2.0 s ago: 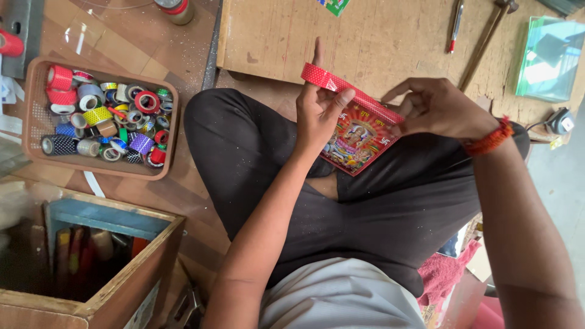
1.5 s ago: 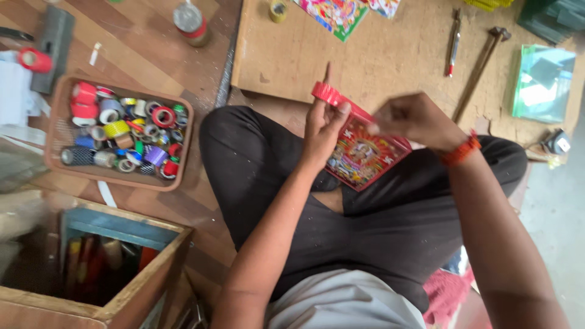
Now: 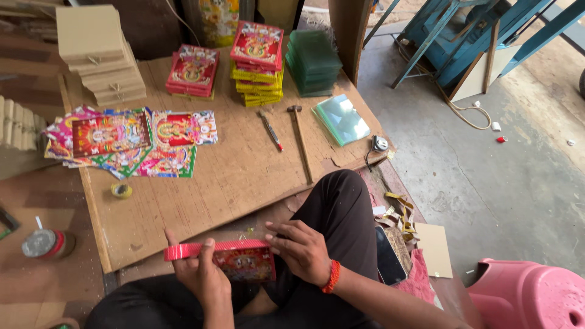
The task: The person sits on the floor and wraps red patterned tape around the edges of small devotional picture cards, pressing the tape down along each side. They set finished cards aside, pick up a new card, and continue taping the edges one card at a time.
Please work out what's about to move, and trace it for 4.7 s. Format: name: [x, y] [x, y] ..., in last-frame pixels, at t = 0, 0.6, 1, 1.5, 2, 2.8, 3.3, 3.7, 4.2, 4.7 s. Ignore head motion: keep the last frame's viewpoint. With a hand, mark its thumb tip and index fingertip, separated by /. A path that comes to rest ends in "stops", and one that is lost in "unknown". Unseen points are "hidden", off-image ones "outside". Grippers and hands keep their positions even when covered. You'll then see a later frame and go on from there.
devotional picture card with red taped edges: [241, 260] [245, 263] [250, 268] [256, 251] [255, 256] [240, 262] [239, 262] [255, 253] stops
red patterned tape roll: [177, 252] [184, 259] [191, 264] [196, 259] [191, 269] [191, 275] [192, 276] [193, 274] [191, 271] [187, 282]
thin clear glass strip: hidden hidden hidden [271, 174] [203, 225] [201, 253] [196, 256] [229, 193] [252, 211] [245, 221]
left hand: [213, 242]/[168, 230] [219, 261]/[181, 235] [221, 273]/[192, 240] [230, 267]/[194, 238] [229, 267]/[181, 246] [232, 267]/[171, 254] [232, 265]/[170, 255] [225, 261]/[169, 256] [204, 264]/[177, 249] [180, 281]/[188, 258]
right hand: [272, 250]/[267, 236] [250, 161]/[250, 149] [271, 163]/[263, 155] [270, 176]/[268, 168] [210, 210]/[216, 196] [214, 244]/[218, 226] [211, 245]/[215, 229] [242, 180]/[248, 166] [259, 211]/[261, 201] [260, 210]/[266, 203]

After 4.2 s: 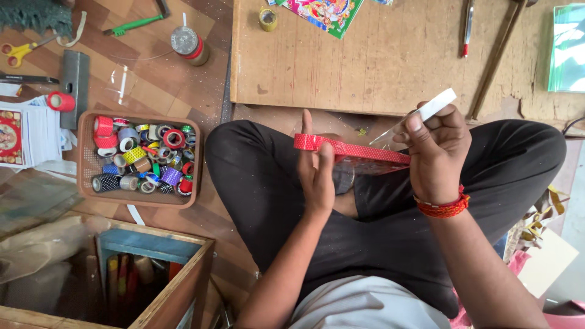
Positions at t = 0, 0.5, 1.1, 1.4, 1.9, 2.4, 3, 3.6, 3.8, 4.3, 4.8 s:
devotional picture card with red taped edges: [370, 158] [373, 162] [373, 162] [372, 168] [375, 179] [379, 181] [380, 179] [383, 156] [381, 156] [386, 171] [378, 174]
red patterned tape roll: [307, 142] [293, 147] [305, 82] [299, 89] stops
thin clear glass strip: [416, 116] [401, 124] [448, 123] [428, 130] [449, 162] [449, 166] [424, 166] [419, 65] hidden hidden hidden
left hand: [329, 144]/[302, 112] [291, 144]/[302, 125] [310, 91]/[302, 78] [376, 168]/[369, 158] [374, 173]/[362, 175] [375, 174]/[365, 178] [378, 173]/[366, 175] [379, 160]/[369, 135] [370, 164]/[382, 153] [373, 174]/[380, 164] [372, 177]/[379, 164]
right hand: [414, 120]/[423, 108] [416, 119]/[428, 115] [444, 126]/[451, 118] [417, 138]/[436, 126] [407, 174]/[429, 167] [409, 170]/[433, 169] [391, 166]/[412, 166] [400, 164]/[412, 150] [400, 165]/[404, 159] [393, 176]/[396, 165] [386, 180]/[396, 172]

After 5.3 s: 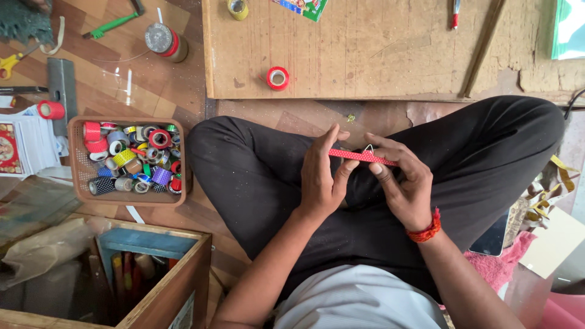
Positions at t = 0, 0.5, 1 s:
devotional picture card with red taped edges: [362, 157] [363, 163] [362, 179]
left hand: [355, 160]/[337, 128] [338, 160]/[360, 158] [341, 183]/[363, 179]
right hand: [370, 163]/[372, 153] [376, 164]/[380, 158] [375, 190]/[384, 177]

